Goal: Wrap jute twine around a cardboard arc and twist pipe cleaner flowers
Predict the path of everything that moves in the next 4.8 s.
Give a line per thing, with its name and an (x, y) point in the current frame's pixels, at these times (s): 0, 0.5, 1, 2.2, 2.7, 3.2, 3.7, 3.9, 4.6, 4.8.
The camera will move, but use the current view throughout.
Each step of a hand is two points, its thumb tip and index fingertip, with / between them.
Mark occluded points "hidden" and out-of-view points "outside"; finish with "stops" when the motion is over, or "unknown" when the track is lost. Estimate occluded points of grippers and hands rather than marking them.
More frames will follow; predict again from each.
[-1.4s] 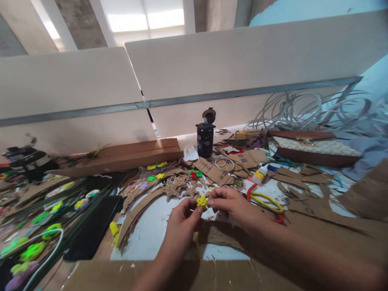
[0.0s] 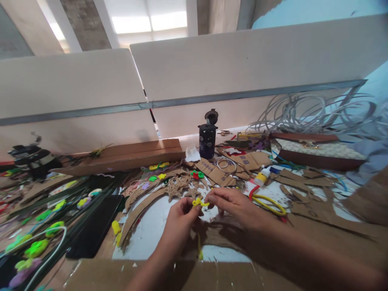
yellow pipe cleaner flower: (199, 203) (202, 210) (202, 204) (204, 214) (202, 209) (196, 204) (201, 207) (203, 207) stops
left hand: (203, 205)/(200, 211) (207, 214)/(201, 218) (206, 207)/(204, 210) (210, 220)/(206, 223) (212, 214)/(206, 216) (206, 209)/(200, 208) (211, 211)/(204, 213) (211, 210)/(206, 210) (208, 207)/(201, 211) (208, 209)/(203, 212)
right hand: (207, 200)/(208, 209) (209, 211)/(210, 216) (208, 207)/(211, 212) (211, 211)/(210, 216) (209, 217)/(207, 215) (211, 213)/(197, 206) (208, 207)/(204, 205) (208, 206)/(208, 208) (208, 208)/(210, 211) (208, 210)/(209, 212)

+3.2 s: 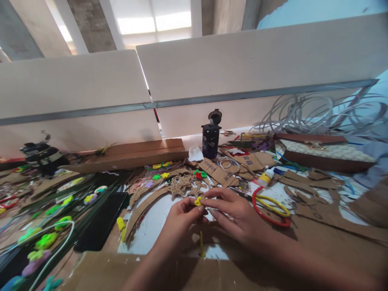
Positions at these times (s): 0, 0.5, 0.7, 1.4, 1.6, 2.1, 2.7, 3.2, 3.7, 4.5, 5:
yellow pipe cleaner flower: (199, 202) (204, 205) (206, 206) (205, 207) (206, 208) (208, 209) (207, 207) (208, 214) (207, 207) (210, 213) (208, 210)
left hand: (209, 207)/(203, 207) (214, 209)/(207, 212) (215, 209)/(209, 208) (211, 206)/(204, 209) (211, 208)/(206, 211) (210, 209)/(209, 214) (209, 207)/(207, 208) (209, 207)/(206, 211) (206, 204)/(203, 206) (209, 210)/(206, 211) (208, 211)/(209, 214)
right hand: (214, 211)/(201, 204) (211, 206)/(207, 204) (211, 205)/(211, 206) (211, 207)/(213, 210) (211, 209)/(212, 210) (215, 209)/(216, 213) (213, 208)/(213, 211) (212, 209)/(213, 212) (213, 204)/(213, 209) (215, 209)/(214, 213) (213, 208)/(213, 213)

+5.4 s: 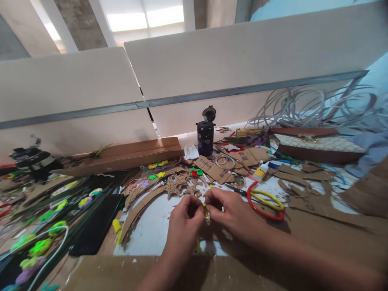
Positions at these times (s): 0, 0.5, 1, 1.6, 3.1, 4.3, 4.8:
yellow pipe cleaner flower: (205, 209) (202, 207) (203, 209) (202, 211) (199, 202) (200, 204) (202, 212)
left hand: (204, 207)/(202, 211) (202, 204)/(198, 205) (202, 204)/(201, 208) (205, 203)/(199, 209) (203, 201)/(194, 203) (205, 206)/(200, 206) (203, 215)/(203, 217)
right hand: (210, 208)/(209, 211) (206, 204)/(206, 207) (207, 205)/(209, 210) (203, 206)/(208, 211) (204, 202)/(205, 206) (207, 207)/(207, 211) (209, 213)/(211, 217)

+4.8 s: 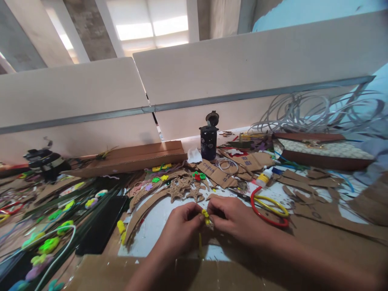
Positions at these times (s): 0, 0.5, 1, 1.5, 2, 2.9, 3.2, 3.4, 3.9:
yellow pipe cleaner flower: (206, 216) (203, 210) (208, 223) (206, 216) (209, 224) (206, 218) (208, 220) (209, 222) (204, 209)
left hand: (206, 218)/(206, 221) (206, 207)/(200, 212) (198, 223)/(206, 225) (204, 213)/(203, 216) (205, 217)/(209, 221) (203, 214)/(205, 217) (203, 217)/(208, 222) (204, 220)/(208, 224) (206, 207)/(200, 208)
right hand: (212, 217)/(214, 221) (207, 210)/(208, 213) (212, 218)/(214, 225) (211, 210)/(209, 214) (211, 215)/(211, 219) (212, 213)/(211, 217) (213, 217)/(213, 219) (214, 216)/(213, 218) (209, 207)/(209, 211)

